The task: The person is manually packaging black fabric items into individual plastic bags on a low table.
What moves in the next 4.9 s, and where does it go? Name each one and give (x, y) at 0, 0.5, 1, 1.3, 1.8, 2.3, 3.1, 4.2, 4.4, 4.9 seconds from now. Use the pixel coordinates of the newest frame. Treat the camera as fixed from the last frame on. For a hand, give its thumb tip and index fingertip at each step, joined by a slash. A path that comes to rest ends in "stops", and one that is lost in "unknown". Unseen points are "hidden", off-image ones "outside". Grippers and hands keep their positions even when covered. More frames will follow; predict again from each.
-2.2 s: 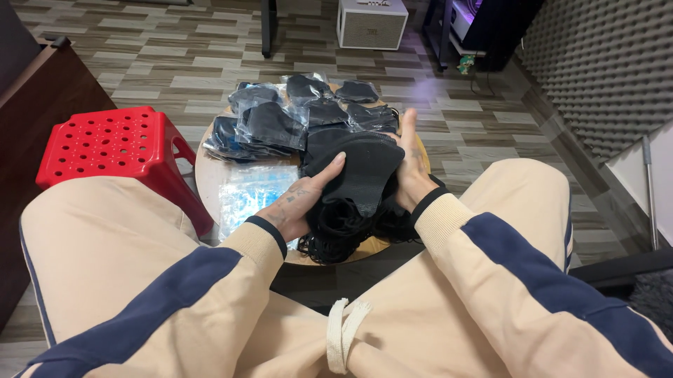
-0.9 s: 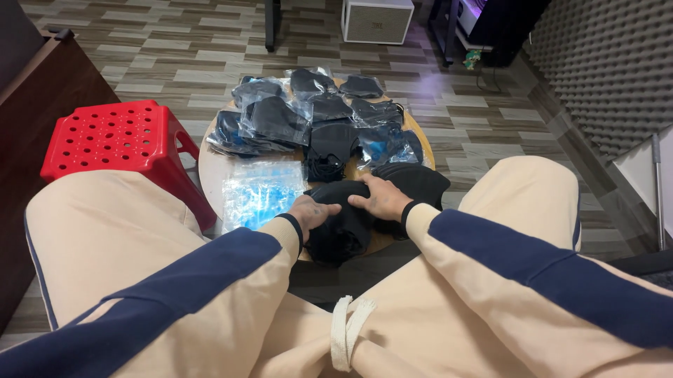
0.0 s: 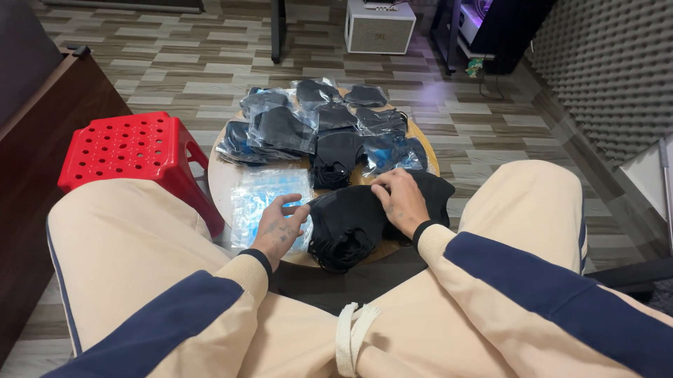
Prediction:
small bunch of black face masks: hidden (339, 216) (303, 207) (310, 209) (297, 200) (326, 211) (340, 214) (307, 211) (307, 212) (304, 206)
black face mask: hidden hidden hidden hidden (364, 205) (333, 210) hidden hidden hidden hidden
left hand: (307, 206)/(299, 198) (341, 184)/(340, 192) (300, 193)/(293, 198) (311, 190)/(300, 193) (293, 184)/(287, 186) (325, 195)/(327, 198) (309, 176)/(325, 173) (298, 191)/(299, 206) stops
right hand: (375, 186)/(374, 186) (355, 186)/(349, 187) (365, 213)/(373, 187) (368, 211)/(376, 191) (394, 182)/(392, 180) (353, 197)/(355, 191) (361, 196)/(353, 203) (365, 219)/(374, 192) (368, 212)/(378, 196) (383, 189)/(379, 188)

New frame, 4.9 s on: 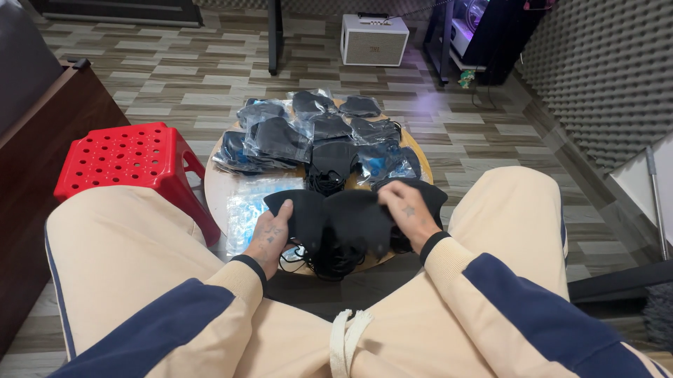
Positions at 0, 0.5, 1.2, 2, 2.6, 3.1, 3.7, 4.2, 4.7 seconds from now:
small bunch of black face masks: (300, 216) (326, 226) (331, 229) (333, 228) (306, 222) (305, 221) (294, 214) (326, 224) (330, 228)
black face mask: (357, 218) (328, 224) hidden hidden hidden hidden hidden hidden hidden
black face mask: hidden hidden hidden hidden hidden (352, 215) (354, 224) (330, 223) hidden
left hand: (292, 199)/(294, 215) (324, 207)/(328, 217) (315, 189)/(324, 195) (330, 206)/(333, 221) (297, 204)/(297, 219) (296, 201)/(297, 217) (287, 198)/(288, 213) (328, 204)/(334, 216) (325, 195)/(321, 215)
right hand: (378, 199)/(374, 197) (348, 215)/(352, 209) (347, 209)/(342, 212) (344, 204)/(339, 212) (360, 232)/(368, 203) (370, 210)/(371, 204) (369, 206)/(362, 211) (349, 211)/(355, 212) (345, 207)/(345, 211)

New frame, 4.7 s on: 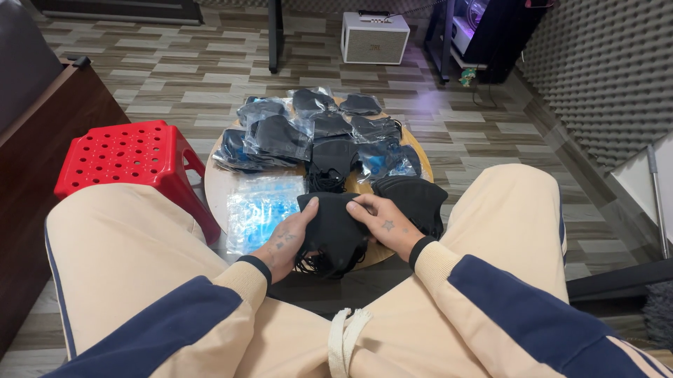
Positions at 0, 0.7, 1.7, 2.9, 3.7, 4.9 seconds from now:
small bunch of black face masks: (331, 226) (335, 225) (309, 221) (314, 214) (328, 223) (330, 223)
left hand: (327, 192)/(322, 212) (304, 184)/(323, 182) (301, 201)/(303, 214) (312, 195)/(314, 206) (316, 188)/(319, 205) (322, 196)/(326, 210)
right hand: (347, 205)/(346, 209) (352, 201)/(344, 211) (364, 226)/(376, 203) (351, 212)/(349, 205) (350, 203)/(349, 213) (349, 195)/(344, 207)

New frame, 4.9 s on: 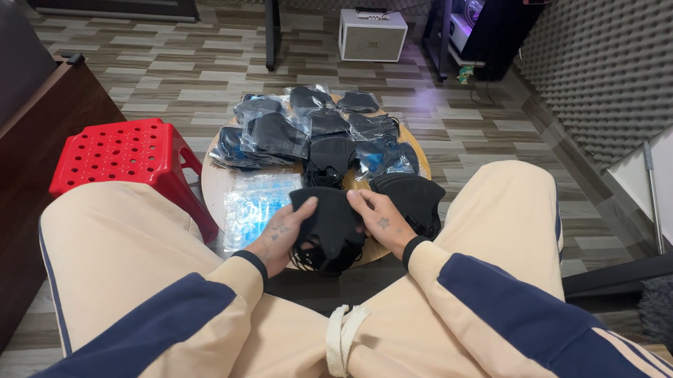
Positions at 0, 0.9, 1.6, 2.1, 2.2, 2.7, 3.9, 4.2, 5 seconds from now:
small bunch of black face masks: (328, 220) (307, 218) (318, 218) (325, 219) (325, 220) (332, 218) (306, 217) (307, 217) (301, 212)
left hand: (320, 193)/(323, 207) (296, 197)/(299, 208) (317, 191)/(318, 201) (304, 182)/(318, 201) (305, 186)/(315, 203) (298, 178)/(317, 176) (295, 197)/(299, 207) (295, 197)/(300, 208) (288, 193)/(293, 202)
right hand: (347, 193)/(342, 204) (369, 209)/(376, 202) (352, 208)/(354, 203) (353, 208)/(353, 204) (353, 202)/(355, 207) (351, 199)/(345, 210) (358, 230)/(368, 201) (363, 226)/(373, 200) (394, 190)/(391, 191)

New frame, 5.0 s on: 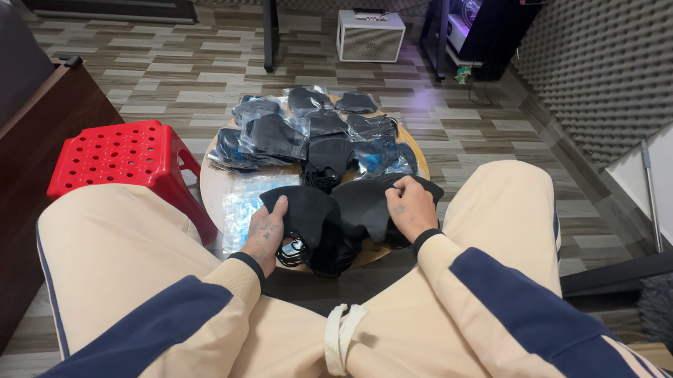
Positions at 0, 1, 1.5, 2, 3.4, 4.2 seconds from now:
small bunch of black face masks: (300, 214) (324, 221) (330, 220) (329, 220) (298, 212) (323, 219)
black face mask: (366, 205) (325, 220) hidden hidden hidden hidden
black face mask: hidden hidden hidden hidden (367, 203) (328, 217)
left hand: (286, 195)/(292, 204) (308, 188)/(315, 202) (299, 181)/(318, 180) (324, 198)/(334, 209) (290, 195)/(295, 207) (308, 178)/(329, 205)
right hand: (393, 191)/(390, 192) (347, 201)/(348, 209) (348, 197)/(340, 208) (345, 193)/(340, 205) (391, 191)/(388, 189) (349, 205)/(356, 201)

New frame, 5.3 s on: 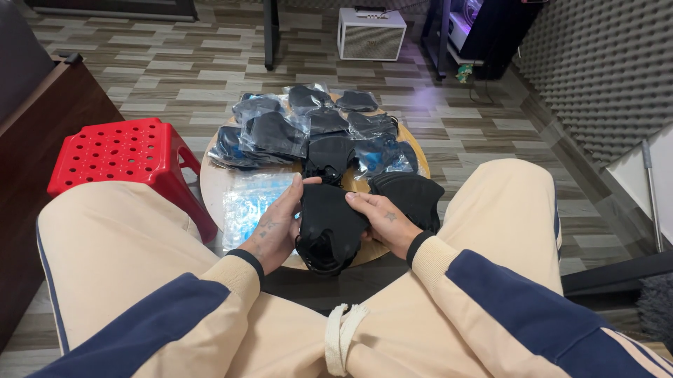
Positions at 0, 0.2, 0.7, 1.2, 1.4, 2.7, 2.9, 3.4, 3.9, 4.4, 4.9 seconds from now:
small bunch of black face masks: (330, 219) (329, 217) (298, 211) (302, 214) (303, 214) (324, 218) (326, 219) (330, 218) (330, 219) (302, 212) (304, 213)
left hand: (297, 177)/(319, 180) (308, 176)/(329, 182) (290, 194)/(291, 205) (294, 196)/(295, 207) (294, 195)/(295, 206) (310, 174)/(323, 195) (317, 182)/(323, 200) (301, 179)/(319, 177) (326, 192)/(334, 196) (290, 193)/(293, 202) (293, 196)/(293, 202)
right hand: (347, 196)/(339, 208) (347, 193)/(341, 206) (351, 219)/(358, 209) (362, 221)/(372, 200) (367, 210)/(374, 203) (348, 200)/(355, 197) (346, 197)/(352, 193) (349, 196)/(341, 207) (346, 191)/(340, 202) (352, 232)/(360, 202) (361, 225)/(372, 194)

